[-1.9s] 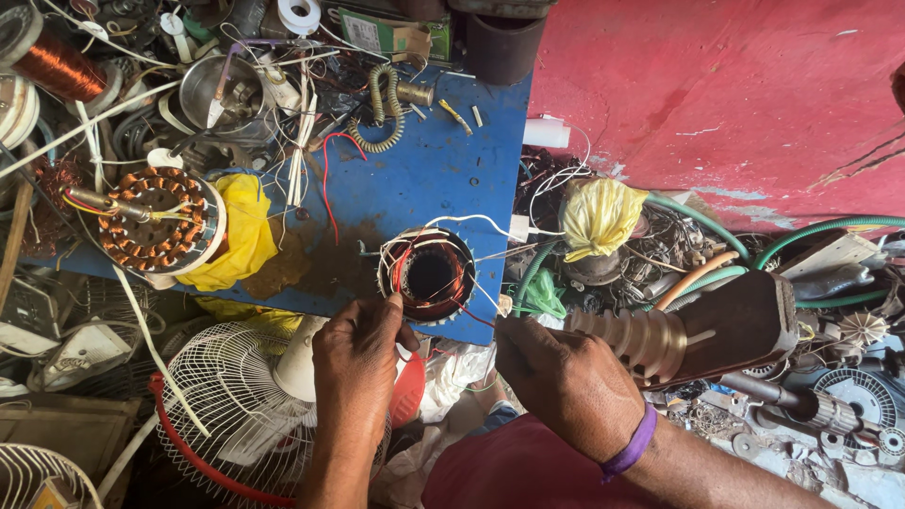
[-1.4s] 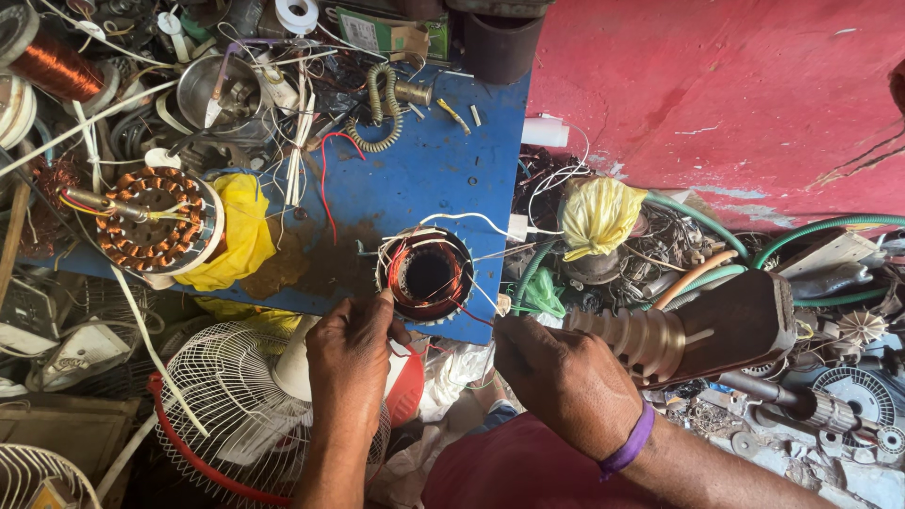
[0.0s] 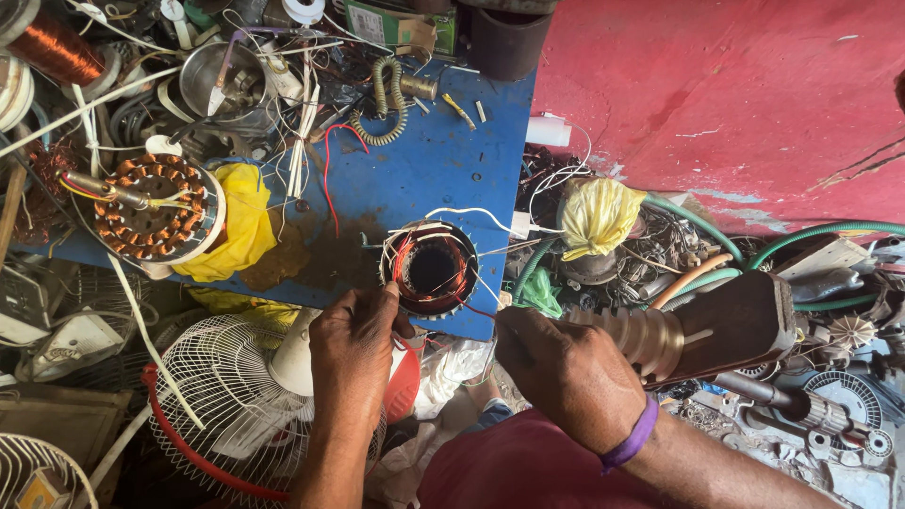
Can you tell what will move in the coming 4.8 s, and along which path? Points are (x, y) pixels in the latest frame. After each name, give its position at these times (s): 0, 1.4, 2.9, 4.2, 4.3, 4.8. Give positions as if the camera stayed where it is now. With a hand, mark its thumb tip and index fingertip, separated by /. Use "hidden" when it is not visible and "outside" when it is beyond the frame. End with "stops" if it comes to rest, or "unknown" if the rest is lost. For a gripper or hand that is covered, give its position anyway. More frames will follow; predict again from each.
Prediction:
red test lead wires: (478, 312) (421, 331) (484, 337) (484, 286) (485, 286) (493, 293)
left hand: (394, 287)/(404, 309) (412, 363)/(411, 378) (471, 364)/(468, 373) (386, 289)/(395, 293) (386, 289)/(396, 294) (388, 297)/(397, 305)
right hand: (502, 346)/(506, 324) (511, 291)/(513, 278) (515, 288)/(514, 276) (516, 299)/(518, 285) (518, 302)/(520, 286) (528, 308)/(519, 290)

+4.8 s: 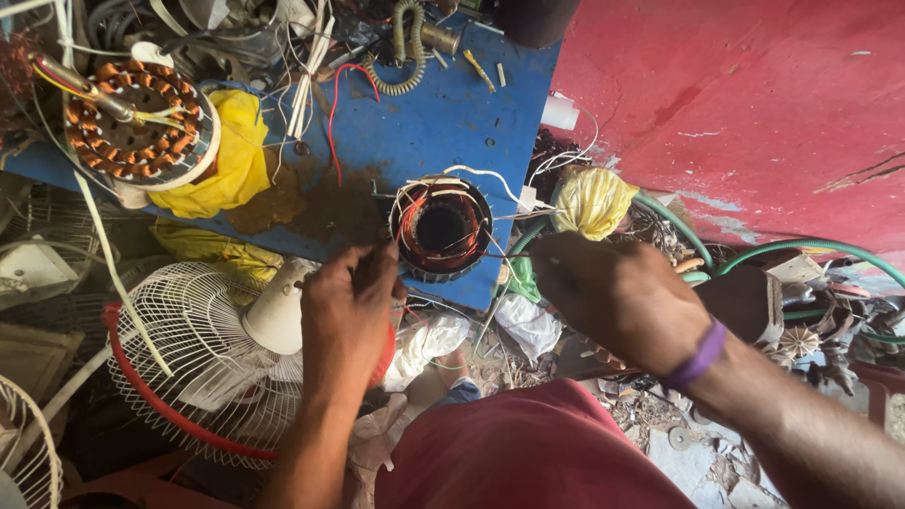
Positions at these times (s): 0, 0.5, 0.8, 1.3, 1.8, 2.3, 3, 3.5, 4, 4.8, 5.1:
red test lead wires: (506, 257) (560, 342) (585, 349) (653, 328) (641, 323) (619, 319) (590, 317) (576, 322) (576, 328) (598, 314) (599, 312)
left hand: (394, 251)/(400, 263) (549, 372)/(550, 374) (572, 372)/(570, 371) (452, 258)/(442, 241) (446, 253)/(441, 228) (444, 263)/(437, 227) (455, 250)/(453, 224) (450, 241)/(456, 216) (449, 230)/(443, 212) (400, 265)/(425, 241) (398, 251)/(404, 229)
right hand: (543, 273)/(535, 255) (574, 383)/(561, 382) (597, 385)/(589, 381) (654, 364)/(642, 362) (646, 355)/(631, 356) (627, 352)/(614, 350) (596, 352)/(589, 352) (587, 354)/(575, 359) (587, 361)/(576, 369) (616, 346)/(602, 345) (620, 345)/(605, 342)

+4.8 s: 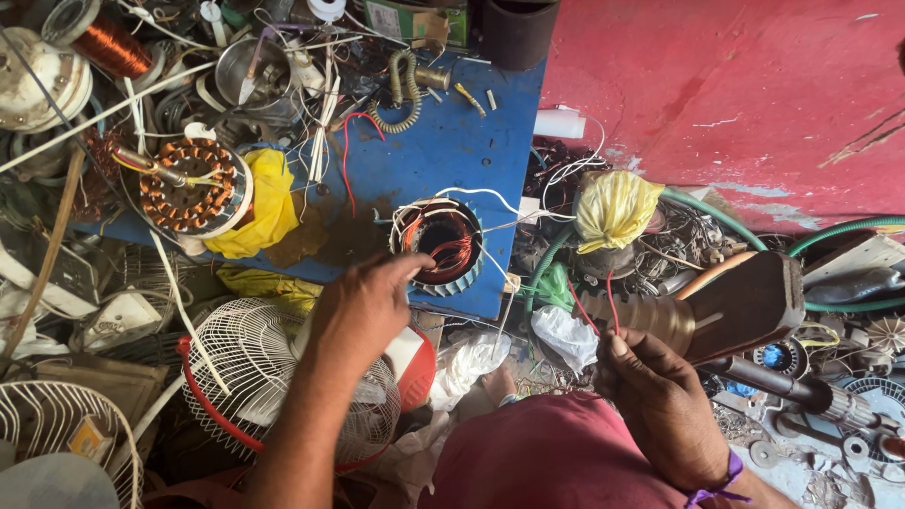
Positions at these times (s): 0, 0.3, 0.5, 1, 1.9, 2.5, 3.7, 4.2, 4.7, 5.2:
red test lead wires: (601, 311) (603, 310) (599, 311) (593, 314) (570, 310) (565, 291) (607, 273) (596, 273) (576, 254) (567, 242)
small metal blade: hidden hidden hidden hidden hidden (479, 420) (531, 305) (526, 305) (504, 274) (482, 274)
left hand: (404, 279)/(425, 256) (396, 266)/(401, 246) (403, 262)/(404, 248) (374, 271)/(397, 247) (419, 272)/(411, 248) (463, 351)/(494, 333) (431, 277)/(435, 247) (446, 262)/(433, 250) (439, 273)/(430, 257) (439, 268)/(431, 257)
right hand: (622, 342)/(608, 342) (626, 341)/(612, 339) (618, 341)/(605, 340) (613, 344)/(600, 341) (586, 340)/(576, 338) (590, 322)/(577, 317) (547, 319)/(554, 304) (540, 320)/(546, 307) (521, 287)/(554, 294) (499, 283)/(530, 271)

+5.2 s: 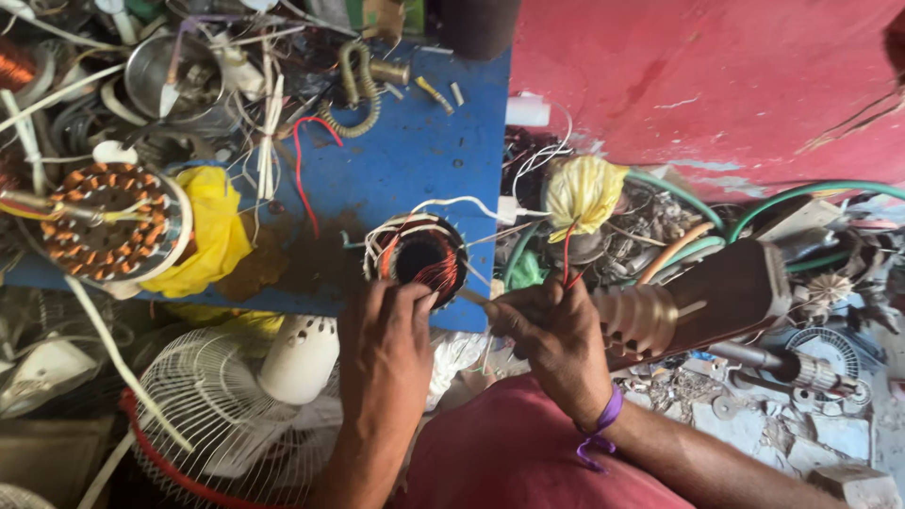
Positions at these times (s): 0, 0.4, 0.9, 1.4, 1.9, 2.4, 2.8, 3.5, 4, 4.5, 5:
red test lead wires: (567, 259) (583, 266) (592, 275) (583, 299) (599, 308) (606, 315) (630, 302) (473, 337) (383, 354) (333, 300) (379, 258)
small metal blade: (478, 300) (493, 315) (515, 336) (515, 373) (520, 365) (556, 370) hidden hidden (427, 493) (504, 312) (471, 306)
left hand: (430, 301)/(420, 289) (545, 387)/(536, 352) (571, 405)/(579, 412) (582, 405)/(579, 427) (558, 374)/(572, 410) (578, 383)/(566, 389) (592, 407)/(582, 426) (489, 421)/(504, 397) (455, 435)/(437, 397) (441, 352)/(369, 318) (434, 316)/(423, 293)
right hand: (498, 309)/(528, 292) (517, 323)/(557, 308) (532, 342)/(559, 317) (547, 377)/(566, 354) (595, 338)/(569, 346) (609, 340)/(592, 349) (637, 322)/(621, 328) (513, 379)/(489, 387) (450, 480)/(429, 450) (519, 345)/(508, 321) (474, 324)/(474, 304)

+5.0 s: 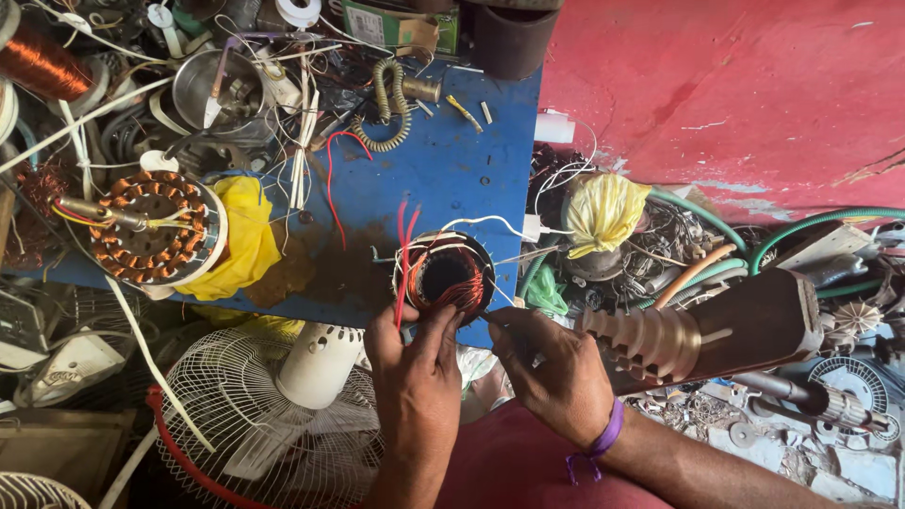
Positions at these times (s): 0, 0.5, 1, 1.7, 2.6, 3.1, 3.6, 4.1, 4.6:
red test lead wires: (404, 269) (420, 269) (423, 268) (423, 270) (424, 266) (427, 264) (509, 373) (554, 367) (459, 375)
small metal blade: (493, 320) (472, 308) (460, 314) (464, 314) (469, 317) hidden hidden hidden hidden
left hand: (456, 328)/(447, 305) (452, 327)/(444, 305) (448, 324)/(442, 306) (447, 325)/(442, 305) (446, 327)/(444, 306) (451, 321)/(449, 311) (470, 411)/(439, 387) (479, 427)/(477, 398) (456, 410)/(458, 424)
right hand: (496, 338)/(496, 318) (488, 330)/(487, 308) (477, 338)/(475, 308) (481, 333)/(474, 307) (477, 342)/(473, 310) (477, 367)/(475, 343) (523, 428)/(516, 403) (615, 378)/(588, 386) (606, 383)/(606, 373)

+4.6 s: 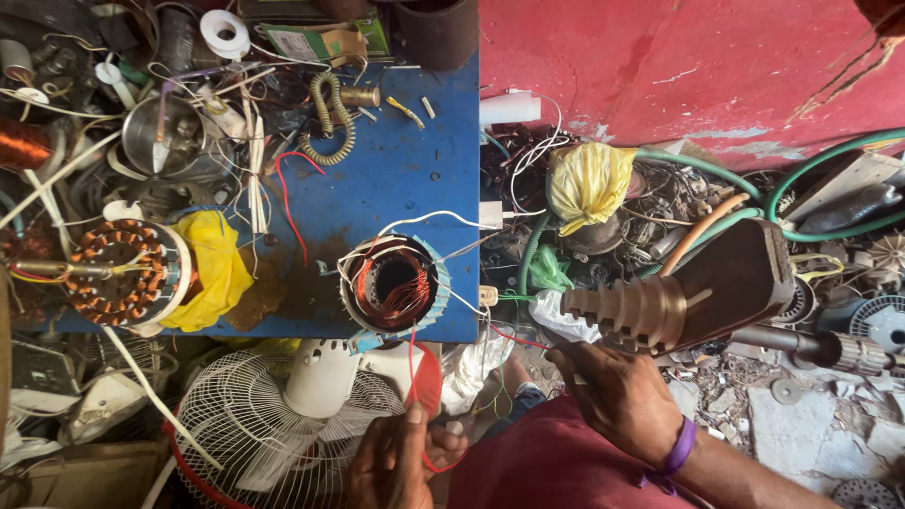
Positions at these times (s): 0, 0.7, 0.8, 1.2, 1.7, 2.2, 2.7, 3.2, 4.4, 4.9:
red test lead wires: (416, 376) (419, 364) (419, 364) (423, 366) (477, 380) (401, 401) (365, 406) (371, 404) outside (648, 136)
beige electrical plug: (488, 296) (488, 296) (488, 296) (488, 296) (488, 296) hidden hidden hidden (866, 414) (852, 199)
left hand: (416, 410)/(422, 423) (421, 386)/(433, 396) (422, 385)/(433, 394) (423, 392)/(438, 406) (489, 417)/(488, 406) (406, 440)/(421, 421) (367, 441)/(383, 418) (372, 443)/(392, 420) outside (617, 80)/(609, 82)
right hand: (563, 370)/(563, 359) (564, 376)/(543, 353) (560, 375)/(548, 355) (566, 373)/(556, 359) (518, 405)/(512, 395) (398, 430)/(389, 445) (532, 315)/(534, 294) (549, 301)/(543, 292) (824, 379)/(831, 390) (819, 196)/(834, 192)

